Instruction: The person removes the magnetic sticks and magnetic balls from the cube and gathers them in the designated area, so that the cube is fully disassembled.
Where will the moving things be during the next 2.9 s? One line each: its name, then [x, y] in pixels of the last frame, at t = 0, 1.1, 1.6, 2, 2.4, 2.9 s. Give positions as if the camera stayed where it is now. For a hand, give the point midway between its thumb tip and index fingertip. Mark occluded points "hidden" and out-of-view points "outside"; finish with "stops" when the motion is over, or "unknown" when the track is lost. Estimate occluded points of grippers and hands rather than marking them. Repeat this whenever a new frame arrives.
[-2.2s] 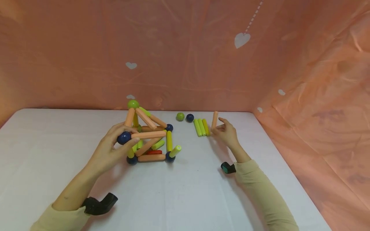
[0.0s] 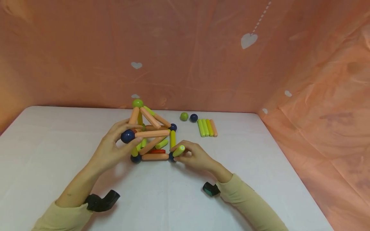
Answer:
long lime green magnetic stick: [179, 151] [193, 140] [208, 126] [218, 124] [220, 124] [217, 126]
right hand: [171, 157] [187, 148] [206, 134] [215, 131] stops

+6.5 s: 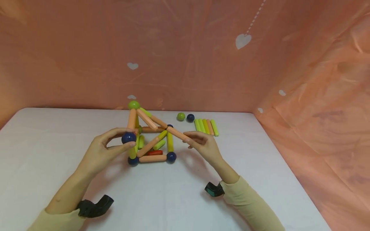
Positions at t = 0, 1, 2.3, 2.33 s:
long peach magnetic stick: [180, 135] [205, 128] [219, 127] [219, 127]
right hand: [182, 137] [208, 131] [219, 128] [219, 128]

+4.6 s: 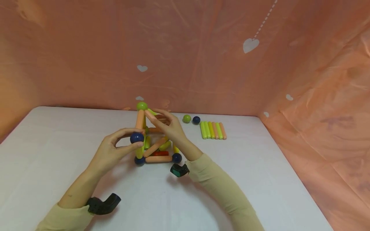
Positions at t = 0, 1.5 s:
long peach magnetic stick: [154, 121] [184, 126]
right hand: [149, 115] [179, 121]

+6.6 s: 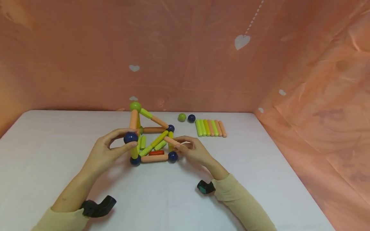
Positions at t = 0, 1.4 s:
long peach magnetic stick: [176, 144] [231, 126]
right hand: [171, 143] [230, 125]

